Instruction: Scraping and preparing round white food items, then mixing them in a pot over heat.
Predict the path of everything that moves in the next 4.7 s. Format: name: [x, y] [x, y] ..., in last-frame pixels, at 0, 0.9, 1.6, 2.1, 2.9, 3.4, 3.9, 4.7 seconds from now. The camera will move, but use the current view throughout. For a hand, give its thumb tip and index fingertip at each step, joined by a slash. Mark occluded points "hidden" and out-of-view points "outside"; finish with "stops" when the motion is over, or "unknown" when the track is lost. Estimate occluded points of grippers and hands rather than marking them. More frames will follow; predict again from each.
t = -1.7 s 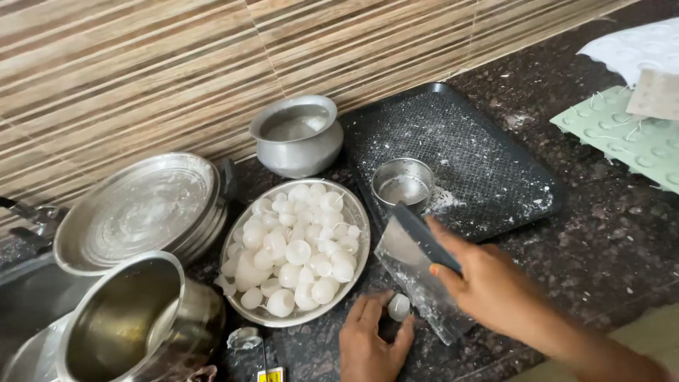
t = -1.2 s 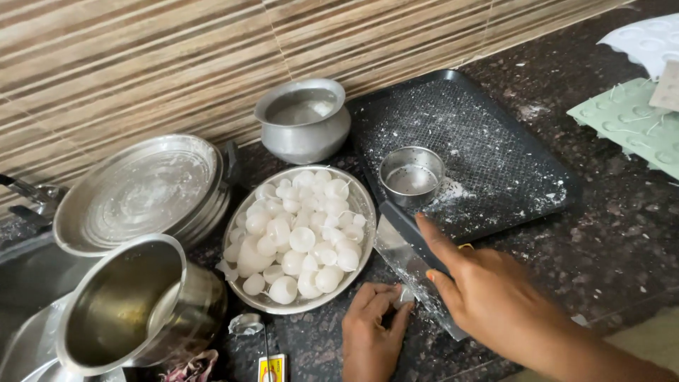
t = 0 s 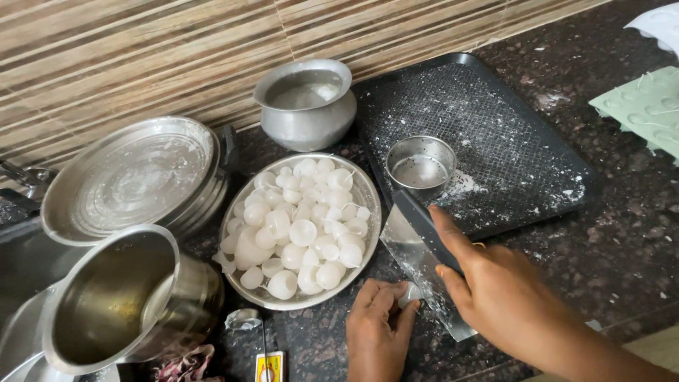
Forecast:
steel bench scraper with dark handle: [426, 260] [417, 263] [443, 273] [445, 265] [421, 253] [404, 251] [444, 262] [431, 261]
right hand: [440, 274]/[443, 208] [427, 277]/[423, 213] [450, 283]/[454, 213] [453, 261]/[448, 200] [433, 268]/[436, 203] [426, 289]/[421, 223] [458, 272]/[456, 200] [445, 269]/[444, 209]

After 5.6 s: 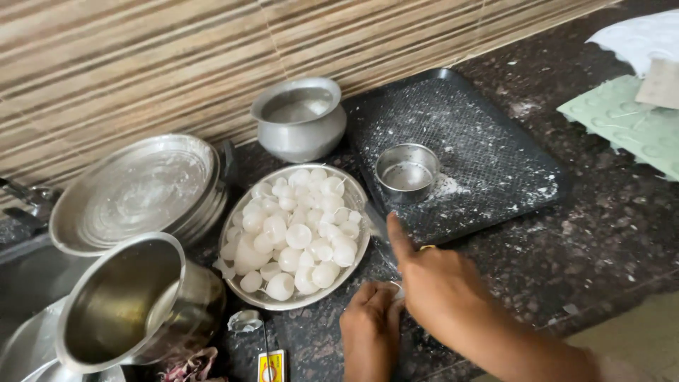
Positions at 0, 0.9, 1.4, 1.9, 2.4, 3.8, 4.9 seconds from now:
steel bench scraper with dark handle: [382, 236] [438, 243] [429, 262] [378, 247] [418, 250] [434, 256] [436, 256]
right hand: [410, 277]/[403, 216] [452, 247]/[454, 187] [439, 269]/[437, 205] [413, 293]/[398, 234] [424, 257]/[426, 204] [448, 260]/[447, 200] [446, 255]/[449, 201]

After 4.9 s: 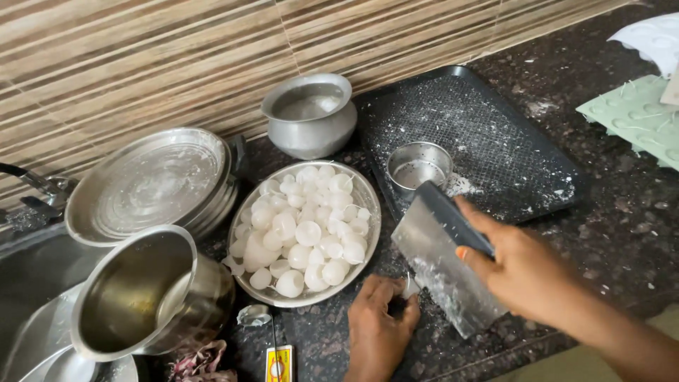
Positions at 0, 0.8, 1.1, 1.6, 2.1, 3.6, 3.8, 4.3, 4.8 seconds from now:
steel bench scraper with dark handle: [449, 256] [399, 240] [424, 236] [445, 268] [419, 251] [442, 265] [431, 260] [414, 248] [408, 229]
right hand: [459, 255]/[462, 200] [426, 281]/[429, 227] [430, 243]/[435, 188] [454, 269]/[453, 213] [432, 264]/[436, 209] [458, 272]/[463, 213] [445, 273]/[452, 212] [434, 284]/[440, 223] [420, 251]/[434, 201]

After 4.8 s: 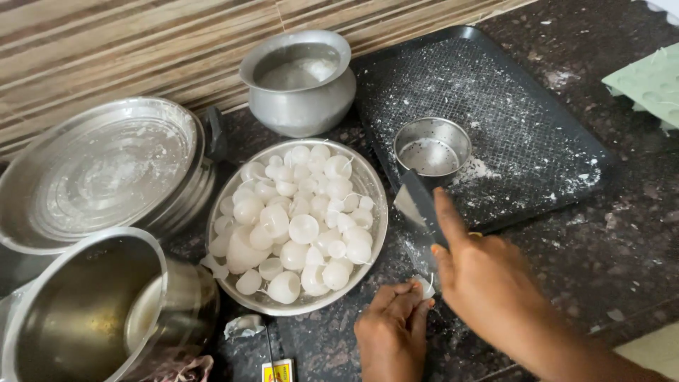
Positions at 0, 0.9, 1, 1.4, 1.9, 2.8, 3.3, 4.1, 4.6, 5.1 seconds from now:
steel bench scraper with dark handle: [420, 228] [451, 264] [447, 264] [420, 242] [418, 235] [435, 244] [488, 259] [434, 261] [427, 254] [452, 262]
small translucent white piece: [424, 288] [426, 298] [426, 298] [427, 292] [428, 294] [423, 294] [427, 298] [428, 297] [431, 296] [422, 303]
left hand: [428, 302]/[419, 289] [419, 306]/[420, 292] [418, 306]/[421, 291] [412, 302]/[420, 286] [418, 302]/[421, 285] [414, 302]/[420, 285] [428, 309]/[421, 288] [426, 306]/[424, 293] [424, 304]/[421, 289] [418, 316]/[416, 294]
right hand: [435, 255]/[450, 196] [471, 272]/[475, 202] [463, 271]/[471, 204] [444, 282]/[449, 215] [434, 256]/[444, 197] [443, 257]/[455, 198] [510, 268]/[519, 196] [450, 278]/[451, 211] [436, 274]/[440, 207] [476, 279]/[479, 204]

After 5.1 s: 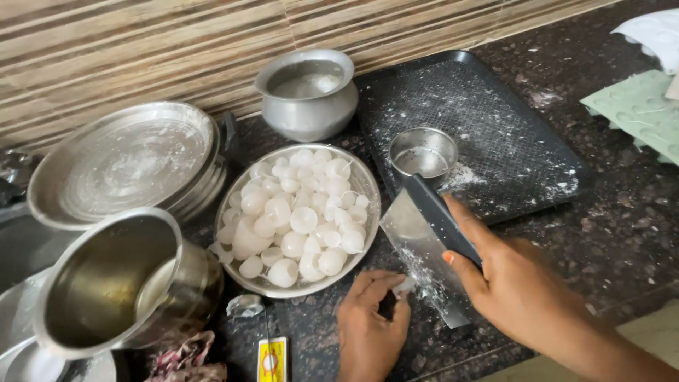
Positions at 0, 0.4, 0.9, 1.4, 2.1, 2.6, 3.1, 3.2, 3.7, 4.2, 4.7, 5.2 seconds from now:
steel bench scraper with dark handle: [431, 247] [463, 238] [461, 236] [455, 244] [425, 242] [410, 229] [438, 231] [462, 232] [502, 250] [470, 283] [453, 273] [418, 259]
small translucent white piece: [404, 285] [418, 278] [412, 277] [407, 278] [404, 272] [405, 271] [399, 282] [400, 284] [399, 299] [411, 296] [410, 285] [406, 284]
left hand: [401, 297]/[399, 277] [428, 289]/[416, 268] [418, 286]/[412, 280] [410, 290]/[406, 260] [402, 278]/[402, 271] [399, 278]/[403, 269] [392, 284]/[400, 269] [392, 294]/[399, 272] [396, 312]/[394, 293] [415, 306]/[406, 288] [409, 296]/[409, 288] [406, 291]/[405, 283]
right hand: [451, 261]/[455, 196] [477, 245]/[475, 212] [469, 239]/[463, 205] [470, 257]/[472, 196] [441, 263]/[444, 198] [428, 249]/[439, 191] [458, 239]/[466, 179] [475, 237]/[487, 173] [521, 262]/[529, 185] [479, 288]/[480, 222] [460, 270]/[468, 210] [435, 274]/[446, 216]

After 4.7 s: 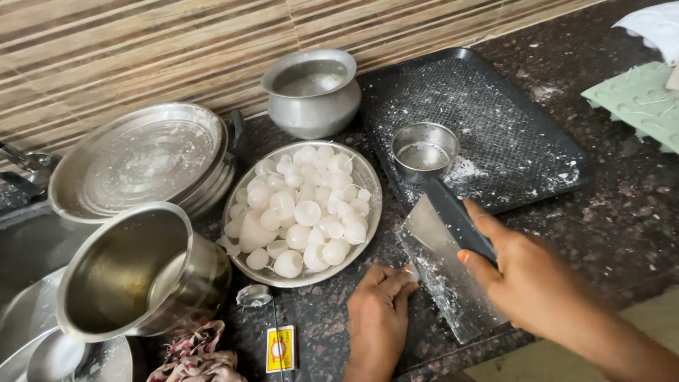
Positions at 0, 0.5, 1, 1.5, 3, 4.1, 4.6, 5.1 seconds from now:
steel bench scraper with dark handle: [452, 258] [417, 244] [457, 230] [444, 260] [568, 255] [638, 239] stops
small translucent white piece: [412, 273] [408, 272] [398, 287] [409, 282] [378, 300] hidden hidden [397, 298]
pile of white shavings: [429, 266] [429, 266] [429, 266] [429, 266] [429, 266] [430, 266] [386, 291] [356, 330]
left hand: [410, 283]/[411, 275] [408, 279]/[407, 270] [396, 295]/[399, 281] [404, 290]/[403, 275] [389, 291]/[389, 285] [444, 277]/[437, 256] [377, 274]/[390, 256] [343, 326]/[351, 305]
right hand: [460, 257]/[469, 199] [436, 261]/[448, 206] [472, 243]/[485, 177] [451, 268]/[460, 209] [597, 326]/[566, 289] [456, 268]/[430, 253] [428, 291]/[403, 285] [465, 296]/[425, 283]

